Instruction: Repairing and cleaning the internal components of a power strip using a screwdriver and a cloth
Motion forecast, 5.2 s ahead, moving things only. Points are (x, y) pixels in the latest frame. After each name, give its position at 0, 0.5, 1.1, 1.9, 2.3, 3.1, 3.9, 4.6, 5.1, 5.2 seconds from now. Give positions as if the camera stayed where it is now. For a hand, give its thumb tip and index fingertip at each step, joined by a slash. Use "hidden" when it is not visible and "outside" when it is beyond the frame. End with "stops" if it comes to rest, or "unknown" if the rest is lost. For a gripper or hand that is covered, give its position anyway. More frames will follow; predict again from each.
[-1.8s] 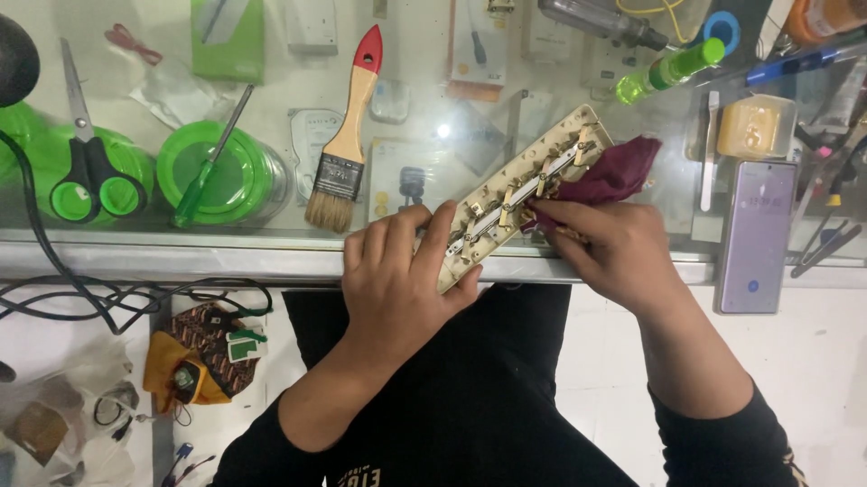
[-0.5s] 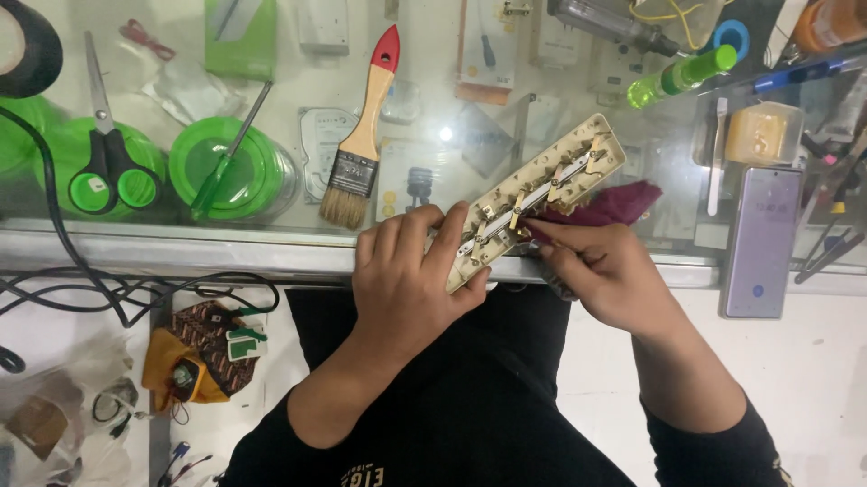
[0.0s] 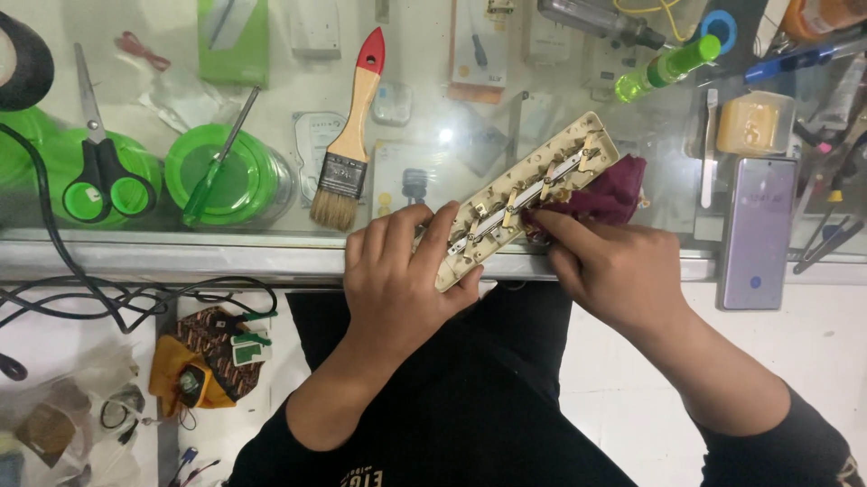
open cream power strip base: (508, 206) (504, 211) (512, 216) (503, 220) (504, 226) stops
maroon patterned cloth: (600, 199) (670, 188) (620, 216) (619, 224) (614, 222) (614, 232) (644, 237) (634, 216) stops
left hand: (481, 257)/(452, 204) (471, 264)/(447, 203) (496, 267)/(455, 201) (493, 257)/(454, 203) (495, 258)/(451, 205) (495, 263)/(454, 207) (503, 270)/(473, 190) (507, 265)/(471, 204) stops
right hand: (568, 236)/(547, 210) (736, 199)/(719, 199) (585, 217)/(601, 200) (586, 224)/(582, 227) (607, 220)/(599, 198) (588, 232)/(581, 228) (629, 236)/(637, 219) (612, 221)/(616, 220) (611, 229)/(617, 214) (610, 230)/(621, 212)

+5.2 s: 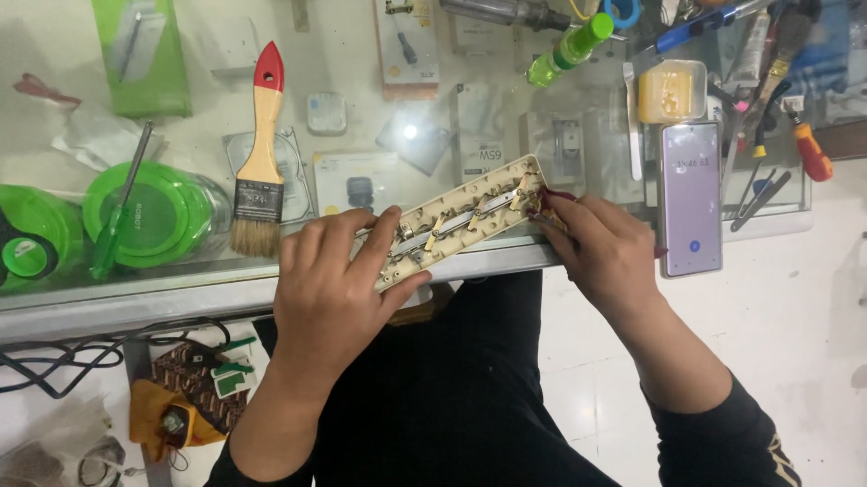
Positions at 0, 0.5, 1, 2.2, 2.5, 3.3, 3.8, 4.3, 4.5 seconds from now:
open cream power strip base: (433, 233) (430, 230) (433, 230) (431, 213) (431, 214) stops
maroon patterned cloth: (559, 208) (548, 218) (569, 265) (549, 224) (541, 247) (569, 292) (561, 289) (552, 281) (547, 286)
left hand: (435, 272)/(391, 214) (432, 271)/(387, 217) (430, 273)/(387, 215) (504, 255)/(487, 177) (506, 257)/(477, 180) (500, 266)/(482, 191) (500, 266)/(477, 198) stops
right hand: (541, 218)/(548, 199) (541, 224)/(537, 186) (586, 230)/(570, 236) (553, 247)/(539, 214) (552, 260)/(542, 237) (572, 257)/(533, 232) (565, 260)/(530, 237) (573, 262)/(557, 226) (577, 252)/(548, 238)

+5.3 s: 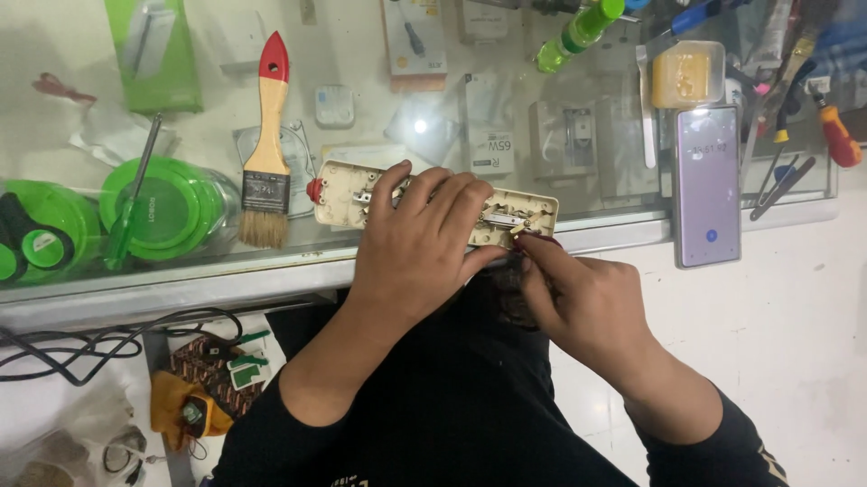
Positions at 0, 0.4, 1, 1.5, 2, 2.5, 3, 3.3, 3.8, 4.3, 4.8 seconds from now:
open cream power strip base: (436, 208) (438, 207) (437, 217) (442, 192) (446, 184) (448, 187) (453, 194) (452, 192) (453, 197) (454, 202) (467, 157)
maroon patterned cloth: (522, 281) (512, 278) (590, 293) (543, 272) (547, 272) (541, 269) (520, 259) (518, 251) (512, 257) (507, 269) (462, 284)
left hand: (503, 253)/(479, 195) (497, 249)/(485, 190) (501, 240)/(509, 177) (490, 231)/(430, 152) (480, 229)/(450, 148) (479, 232)/(452, 151) (479, 237)/(459, 158) (479, 235)/(460, 158) (481, 243)/(465, 165) (468, 246)/(458, 165) (445, 270)/(401, 202)
right hand: (534, 264)/(523, 240) (509, 284)/(507, 237) (669, 291)/(642, 280) (532, 282)/(527, 274) (524, 286)/(526, 271) (527, 292)/(514, 270) (516, 261)/(520, 248) (522, 270)/(502, 259) (523, 261)/(511, 263) (510, 267)/(499, 271) (454, 258)/(440, 245)

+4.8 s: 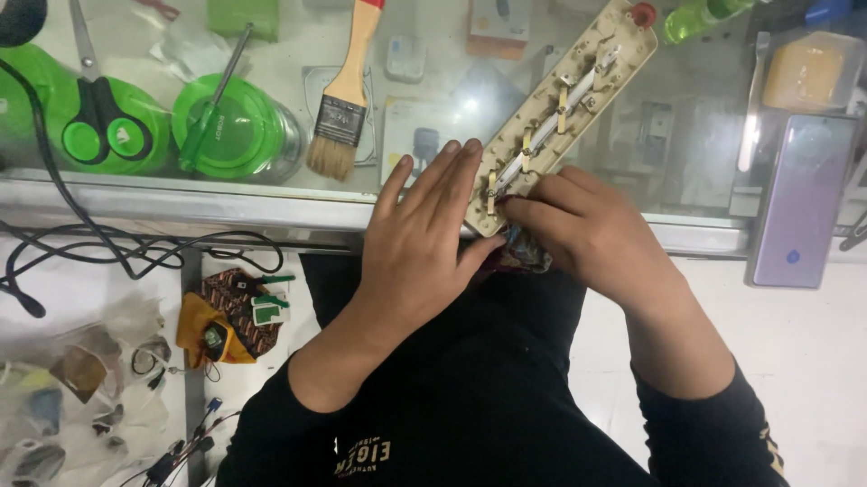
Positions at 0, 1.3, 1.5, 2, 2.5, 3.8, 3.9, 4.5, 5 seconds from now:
open cream power strip base: (557, 119) (577, 163) (579, 161) (582, 159) (581, 159) (559, 157) (560, 165) (557, 170) (566, 174)
maroon patterned cloth: (522, 252) (677, 214) (687, 199) (700, 175) (666, 157) (641, 183) (628, 189) (527, 253) (531, 257)
small green spray bottle: (704, 14) (612, 92) (624, 80) (743, 11) (736, 11) stops
left hand: (503, 236)/(479, 154) (490, 231)/(477, 153) (491, 231)/(478, 153) (492, 229)/(479, 151) (520, 229)/(474, 139) (525, 217)/(475, 159) (524, 219)/(472, 163) (511, 214)/(470, 160) (528, 235)/(476, 162)
right hand: (518, 224)/(506, 208) (630, 107)/(627, 54) (638, 94)/(618, 50) (730, 45)/(778, 6) (645, 195)/(658, 171) (596, 197)/(587, 184) (583, 204)/(580, 190) (524, 228)/(522, 214) (563, 244)/(541, 213)

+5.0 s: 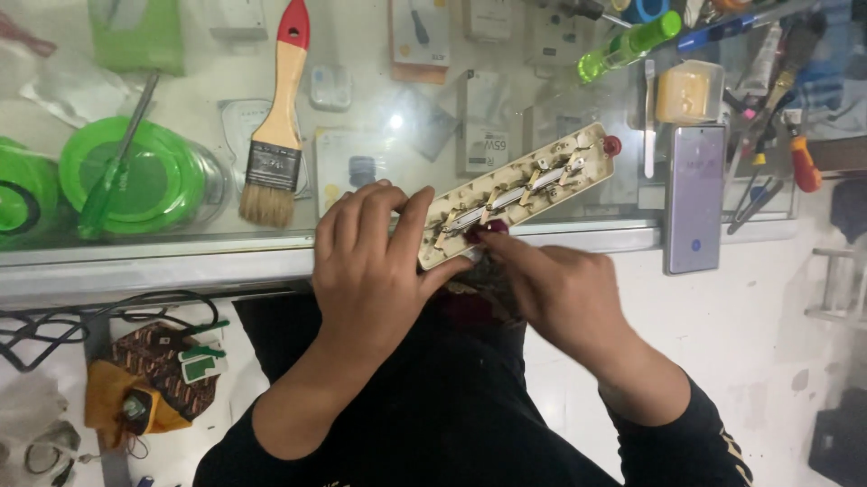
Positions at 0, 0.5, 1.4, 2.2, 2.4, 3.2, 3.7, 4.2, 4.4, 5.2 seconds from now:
open cream power strip base: (509, 198) (509, 197) (504, 189) (513, 195) (510, 195) (503, 214) (403, 157) (441, 174) (468, 162) (452, 113)
maroon patterned cloth: (485, 277) (581, 214) (575, 199) (559, 224) (547, 224) (586, 239) (654, 269) (641, 238) (689, 263) (646, 172)
left hand: (481, 258)/(423, 194) (486, 252)/(427, 193) (479, 248)/(420, 193) (483, 252)/(424, 194) (483, 251)/(426, 195) (466, 257)/(421, 195) (435, 269)/(343, 207) (388, 257)/(367, 158) (344, 177)/(421, 77) (453, 310)/(476, 260)
right hand: (513, 261)/(489, 234) (593, 190)/(594, 182) (571, 209)/(561, 181) (540, 213)/(547, 201) (542, 224)/(544, 220) (602, 211)/(592, 216) (742, 252)/(718, 249) (730, 218)/(723, 241) (743, 310)/(765, 299) (612, 212)/(644, 169)

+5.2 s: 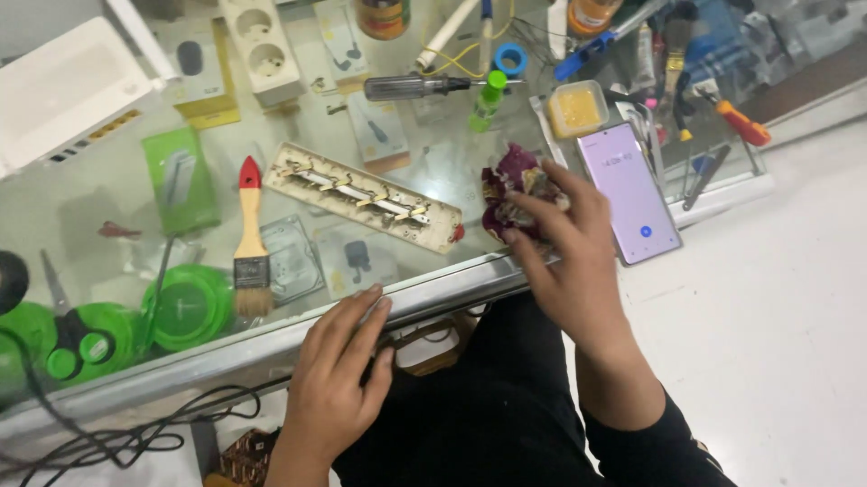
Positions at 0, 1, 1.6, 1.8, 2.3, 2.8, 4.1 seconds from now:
open cream power strip base: (363, 198) (363, 198) (358, 213) (344, 207) (373, 258) stops
maroon patterned cloth: (518, 195) (506, 160) (506, 171) stops
left hand: (388, 348)/(390, 303) (344, 334)/(355, 305) (350, 254)/(310, 209) (347, 248)/(305, 209) (358, 403)/(368, 395) (369, 481)/(345, 455) outside/(308, 484)
right hand: (508, 234)/(515, 193) (511, 187)/(526, 183) (411, 294)/(423, 217) (391, 308)/(387, 245) (497, 350)/(489, 345) (382, 346)/(389, 341) (421, 445)/(426, 428)

